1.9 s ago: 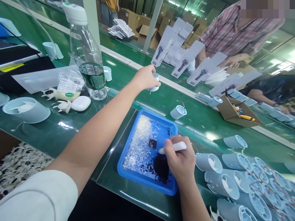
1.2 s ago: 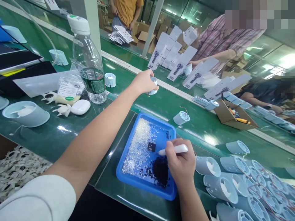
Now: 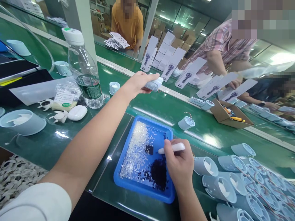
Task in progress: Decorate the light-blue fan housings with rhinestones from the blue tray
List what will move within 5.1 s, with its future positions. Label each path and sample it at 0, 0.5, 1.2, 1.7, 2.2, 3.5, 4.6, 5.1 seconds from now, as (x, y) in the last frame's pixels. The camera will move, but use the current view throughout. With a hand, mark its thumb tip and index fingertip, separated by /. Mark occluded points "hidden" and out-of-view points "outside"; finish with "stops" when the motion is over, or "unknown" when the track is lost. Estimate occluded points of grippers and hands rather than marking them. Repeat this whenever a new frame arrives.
white rhinestone picker pen: (172, 149) (165, 159) (173, 154) (188, 139) (199, 135) (185, 135) (167, 156) (170, 151)
light-blue fan housing: (154, 83) (154, 82) (159, 82) (216, 65) hidden (170, 100) (191, 122) (191, 122)
light-blue fan housing: (114, 88) (114, 88) (114, 88) (114, 88) (114, 88) (114, 88) (156, 84) (166, 84)
left hand: (160, 74)/(152, 76) (159, 73)/(158, 75) (162, 74)/(160, 78) (171, 87)/(171, 89) (196, 97)/(186, 100) (161, 108)/(159, 99) (159, 81)/(148, 79) (163, 76)/(159, 82)
right hand: (167, 141)/(171, 150) (157, 151)/(164, 162) (167, 144)/(172, 154) (184, 136)/(185, 137) (198, 135)/(195, 129) (182, 135)/(184, 136) (160, 146)/(165, 158) (160, 141)/(163, 152)

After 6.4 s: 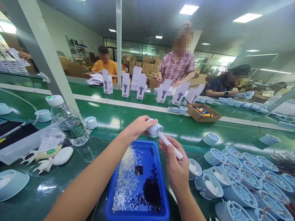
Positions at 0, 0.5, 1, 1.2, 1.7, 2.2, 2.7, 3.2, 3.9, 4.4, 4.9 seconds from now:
white rhinestone picker pen: (170, 145) (160, 148) (162, 145) (155, 163) (150, 172) (150, 173) (150, 171) (152, 164) (154, 159) (155, 168) (151, 173)
light-blue fan housing: (155, 129) (155, 134) (140, 125) (131, 127) (125, 133) stops
light-blue fan housing: (91, 123) (91, 123) (91, 123) (91, 123) (91, 123) (91, 123) (91, 123) (91, 123) (115, 131) (115, 128) (114, 120)
left hand: (159, 120)/(153, 123) (155, 116)/(147, 128) (152, 121)/(143, 114) (136, 128)/(136, 120) (127, 113)/(126, 115) (124, 115)/(124, 117) (125, 116)/(124, 119) (124, 116)/(124, 119) (125, 131)/(124, 124) (128, 126)/(126, 120) (127, 104)/(126, 107)
right hand: (169, 144)/(166, 138) (161, 148)/(153, 149) (164, 148)/(162, 145) (153, 155)/(155, 160) (144, 165)/(149, 172) (144, 165)/(149, 173) (145, 164)/(149, 171) (148, 158)/(151, 164) (151, 155)/(156, 159) (150, 160)/(156, 169) (145, 164)/(151, 172)

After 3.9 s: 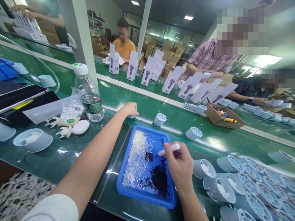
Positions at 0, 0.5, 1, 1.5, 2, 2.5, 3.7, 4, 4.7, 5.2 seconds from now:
white rhinestone picker pen: (169, 149) (171, 158) (166, 161) (165, 162) (165, 162) (165, 162) (164, 162) (161, 161) (180, 144) (189, 135)
light-blue fan housing: (132, 113) (136, 110) (143, 100) (142, 101) (142, 102) (141, 102) (140, 102) (142, 100) (172, 99) (235, 94)
left hand: (138, 116)/(137, 110) (143, 112)/(141, 105) (150, 88)/(147, 90) (149, 89)/(147, 91) (150, 90)/(147, 92) (151, 92)/(148, 93) (151, 92)/(147, 92) (151, 91)/(148, 92) (160, 99)/(158, 102) (178, 103)/(169, 107)
right hand: (167, 144)/(170, 149) (167, 149)/(171, 158) (162, 151)/(166, 161) (160, 153)/(165, 162) (160, 153)/(165, 163) (160, 152)/(165, 162) (159, 153)/(164, 162) (154, 154)/(160, 162) (183, 138)/(178, 140) (191, 134)/(188, 131)

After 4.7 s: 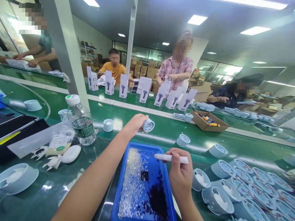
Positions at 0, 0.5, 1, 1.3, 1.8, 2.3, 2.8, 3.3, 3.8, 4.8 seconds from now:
white rhinestone picker pen: (171, 158) (177, 148) (171, 147) (166, 151) (168, 161) (159, 175) (158, 175) (158, 176) (157, 177) (159, 169)
light-blue fan housing: (148, 125) (158, 129) (159, 125) (163, 134) (148, 126) (175, 137) stops
light-blue fan housing: (108, 125) (108, 125) (108, 125) (108, 125) (108, 125) (119, 128) (128, 130) stops
left hand: (149, 116)/(147, 119) (164, 119)/(157, 123) (165, 121)/(158, 125) (165, 122)/(158, 131) (152, 132)/(148, 122) (140, 124)/(137, 119) (133, 135)/(131, 125) (135, 132)/(132, 124) (135, 132)/(133, 124) (136, 135)/(135, 125)
right hand: (172, 152)/(169, 154) (179, 147)/(176, 144) (171, 148)/(167, 144) (166, 152)/(158, 151) (165, 159)/(169, 161) (153, 167)/(159, 176) (152, 167)/(158, 176) (153, 168)/(157, 175) (151, 169)/(156, 176) (155, 165)/(158, 170)

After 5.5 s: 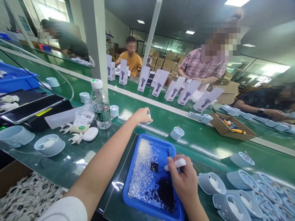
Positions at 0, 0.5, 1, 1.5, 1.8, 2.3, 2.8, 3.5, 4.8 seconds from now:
white rhinestone picker pen: (175, 165) (170, 161) (181, 157) (199, 150) (200, 151) (197, 151) (186, 151) (187, 153) (192, 155)
light-blue fan housing: (147, 117) (156, 106) (171, 116) (188, 125) (188, 124) (189, 127) (219, 134) (220, 136) (209, 134)
left hand: (152, 121)/(150, 113) (159, 100)/(156, 101) (168, 109)/(167, 112) (187, 120)/(178, 121) (189, 120)/(178, 121) (191, 124)/(179, 123) (202, 113)/(183, 126) (206, 113)/(190, 130) (211, 128)/(195, 129)
right hand: (168, 158)/(172, 165) (165, 157)/(168, 163) (179, 152)/(179, 155) (202, 151)/(196, 145) (204, 151)/(197, 145) (201, 151)/(194, 145) (187, 154)/(173, 150) (190, 157)/(177, 157) (194, 152)/(183, 160)

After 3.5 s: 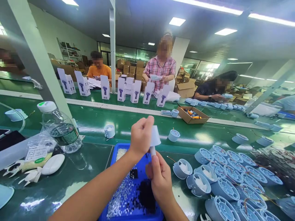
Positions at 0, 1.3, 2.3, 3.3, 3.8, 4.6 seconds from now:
white rhinestone picker pen: (153, 153) (159, 153) (148, 161) (144, 174) (145, 172) (141, 173)
light-blue fan housing: (154, 136) (158, 133) (117, 128) (118, 132) (118, 137) (118, 137)
light-blue fan housing: (110, 131) (110, 131) (110, 131) (114, 126) (116, 122) (114, 124)
left hand: (154, 116)/(148, 133) (164, 127)/(157, 130) (118, 131)/(121, 126) unknown
right hand: (154, 156)/(147, 160) (159, 150)/(154, 160) (147, 158)/(148, 160) (141, 167)/(144, 175) (142, 165)/(144, 172) (137, 167)/(140, 173)

